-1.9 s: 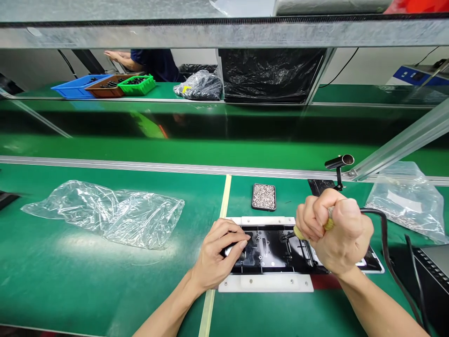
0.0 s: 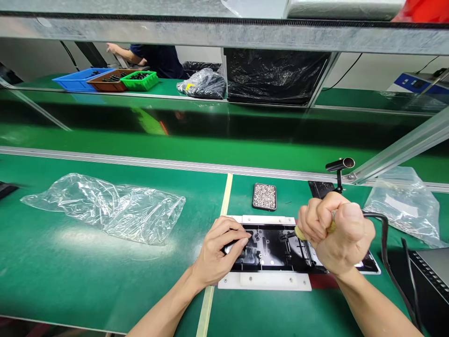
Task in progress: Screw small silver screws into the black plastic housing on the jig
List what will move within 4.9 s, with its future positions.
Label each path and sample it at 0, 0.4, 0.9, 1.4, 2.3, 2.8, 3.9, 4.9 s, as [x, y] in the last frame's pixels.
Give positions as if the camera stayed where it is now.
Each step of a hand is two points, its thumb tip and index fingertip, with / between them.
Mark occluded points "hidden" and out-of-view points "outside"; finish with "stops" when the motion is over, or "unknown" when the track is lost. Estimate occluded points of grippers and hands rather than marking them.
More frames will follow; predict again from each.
right hand: [344, 197]/[330, 231] [341, 198]/[327, 232] [340, 198]/[328, 233] [334, 200]/[322, 230] stops

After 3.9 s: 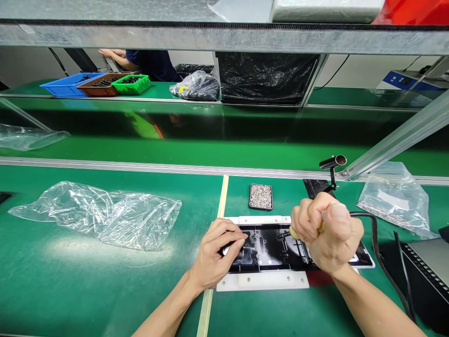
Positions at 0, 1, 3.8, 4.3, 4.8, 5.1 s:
yellow corded electric screwdriver: [310, 227] [310, 227] [277, 208] [286, 214] [297, 221] [306, 226]
right hand: [330, 198]/[320, 233] [329, 199]/[319, 232] [271, 199]/[272, 217] unknown

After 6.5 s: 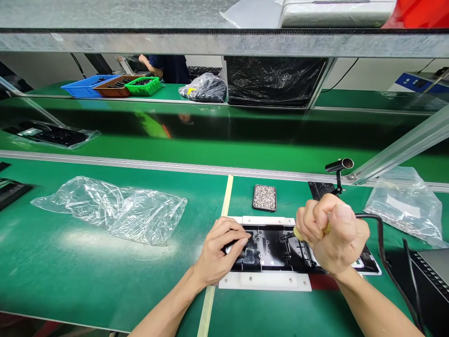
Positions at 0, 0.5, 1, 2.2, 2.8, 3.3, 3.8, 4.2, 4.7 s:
yellow corded electric screwdriver: [315, 229] [315, 229] [315, 229] [310, 229] [297, 227] [308, 232] [315, 230] stops
left hand: [244, 240]/[251, 238] [244, 240]/[251, 239] [244, 240]/[251, 239] [237, 242]/[243, 243] unknown
right hand: [333, 199]/[324, 232] [332, 199]/[324, 232] [336, 198]/[325, 232] [319, 205]/[305, 229] [296, 206]/[288, 225] [323, 205]/[314, 230] [336, 201]/[327, 233] stops

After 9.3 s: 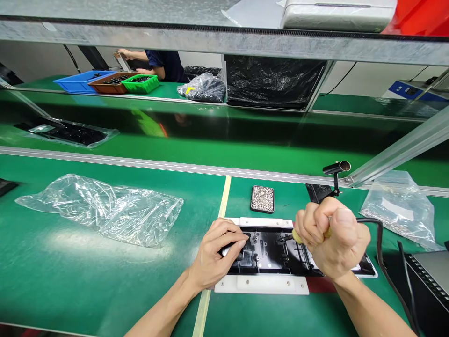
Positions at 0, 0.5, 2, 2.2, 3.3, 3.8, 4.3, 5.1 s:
yellow corded electric screwdriver: [314, 231] [314, 231] [316, 229] [316, 229] [314, 230] [315, 230] [315, 231] [370, 235]
right hand: [335, 202]/[326, 234] [337, 203]/[326, 235] [336, 195]/[326, 227] [335, 198]/[326, 229] [334, 200]/[325, 231] [335, 200]/[324, 231] [333, 201]/[323, 231] [436, 202]/[407, 247]

